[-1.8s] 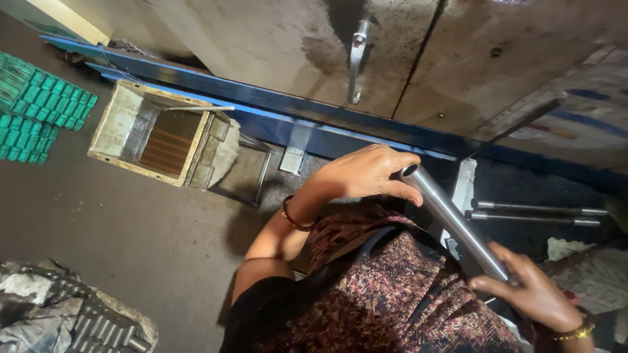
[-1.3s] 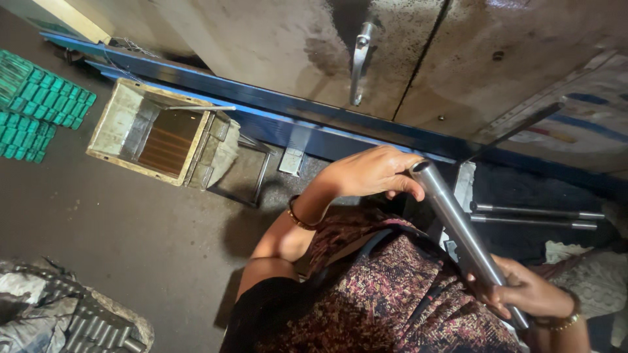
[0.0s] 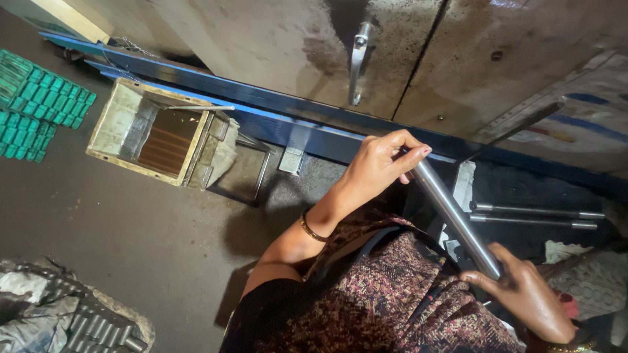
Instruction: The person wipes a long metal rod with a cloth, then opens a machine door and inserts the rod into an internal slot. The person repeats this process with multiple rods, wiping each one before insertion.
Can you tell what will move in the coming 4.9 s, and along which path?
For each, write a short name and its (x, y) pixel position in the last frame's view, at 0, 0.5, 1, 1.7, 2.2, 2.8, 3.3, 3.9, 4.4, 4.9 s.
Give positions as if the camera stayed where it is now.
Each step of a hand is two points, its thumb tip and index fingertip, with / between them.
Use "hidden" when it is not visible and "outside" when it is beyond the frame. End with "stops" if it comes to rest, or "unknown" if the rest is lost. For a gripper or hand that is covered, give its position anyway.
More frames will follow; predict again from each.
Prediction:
shiny steel tube: (457, 220) (461, 223) (559, 228) (586, 250) outside (555, 319) (558, 312) (509, 256) (497, 255) (494, 265)
flat C-shaped metal gauge: hidden (465, 249) (465, 249) (465, 249) hidden hidden (457, 245) (473, 205) (467, 205) (469, 212)
left hand: (425, 153)/(423, 150) (432, 185)/(428, 173) (441, 224)/(435, 212) (474, 248)/(470, 236) (482, 265)/(481, 258) (466, 245)/(480, 242) (480, 245)/(483, 240) (493, 185)/(487, 205) (494, 189)/(486, 211) (505, 199)/(497, 219)
right hand: (465, 278)/(477, 257) (477, 264)/(498, 252) (622, 230)/outside (544, 240)/(583, 218) outside (563, 307)/(556, 299) (550, 293)/(552, 291) (487, 259)/(513, 264) (477, 261)/(490, 251) (474, 271)/(476, 265)

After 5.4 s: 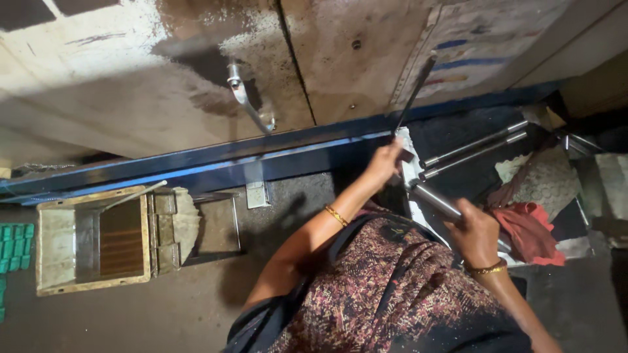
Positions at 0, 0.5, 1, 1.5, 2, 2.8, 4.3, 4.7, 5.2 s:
shiny steel tube: (457, 216) (443, 198) (443, 195) (472, 165) (528, 177) (487, 180) (473, 178) (466, 179) (462, 181)
flat C-shaped metal gauge: (403, 157) (381, 194) (391, 183) (400, 173) (409, 163) (429, 109) (438, 126) (438, 129) (440, 131)
left hand: (404, 141)/(408, 160) (402, 169)/(417, 209) (411, 224)/(406, 224) (426, 224)/(427, 218) (404, 155)/(413, 163) (432, 75)/(443, 95) (442, 103)/(448, 120) (451, 105)/(456, 125) (451, 110)/(454, 129)
right hand: (444, 219)/(454, 208) (444, 193)/(437, 187) (427, 196)/(423, 186) (480, 177)/(488, 141) (521, 173)/(514, 163) (453, 181)/(477, 159) (450, 188)/(466, 173) (448, 189)/(457, 176) (445, 187)/(454, 172)

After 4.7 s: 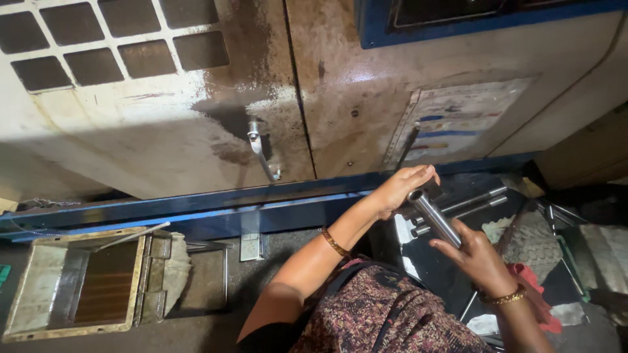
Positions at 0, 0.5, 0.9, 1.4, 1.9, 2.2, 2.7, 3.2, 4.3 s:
shiny steel tube: (449, 235) (447, 237) (451, 249) (461, 246) (505, 253) (504, 266) (482, 254) (421, 228) (325, 226)
flat C-shaped metal gauge: (422, 188) (425, 190) (434, 205) (434, 201) (410, 220) (422, 237) (442, 267) stops
thin cleaning rod with maroon rag: (502, 250) (502, 250) (502, 250) (502, 250) (502, 250) (502, 250) (502, 250) (502, 250) (488, 279)
left hand: (430, 169)/(437, 186) (431, 173)/(435, 189) (445, 187)/(448, 202) (443, 185)/(447, 199) (415, 211)/(408, 220) (432, 256)/(426, 256) (434, 260)/(443, 252) (409, 216)/(418, 226) (311, 207)/(314, 212)
right hand: (434, 244)/(441, 232) (431, 243)/(439, 228) (434, 252)/(448, 247) (443, 252)/(456, 247) (485, 244)/(492, 244) (487, 256)/(492, 254) (463, 250)/(471, 247) (406, 234)/(412, 218) (482, 248)/(497, 255)

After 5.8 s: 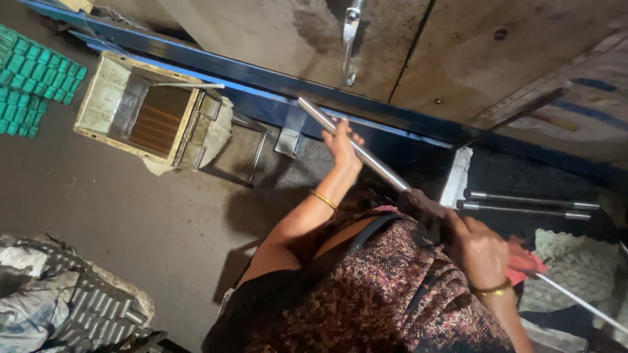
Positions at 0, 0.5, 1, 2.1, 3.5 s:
shiny steel tube: (353, 144) (362, 154) (368, 168) (455, 173) (386, 171)
thin cleaning rod with maroon rag: (500, 253) (463, 246) (474, 232) (622, 132) (574, 307)
left hand: (344, 120)/(336, 125) (353, 127)/(349, 133) (358, 145)/(353, 148) (454, 186)/(442, 170) (392, 173)/(390, 163)
right hand: (464, 233)/(452, 209) (491, 285)/(502, 269) (503, 246)/(500, 244) (554, 208)/(545, 154) outside

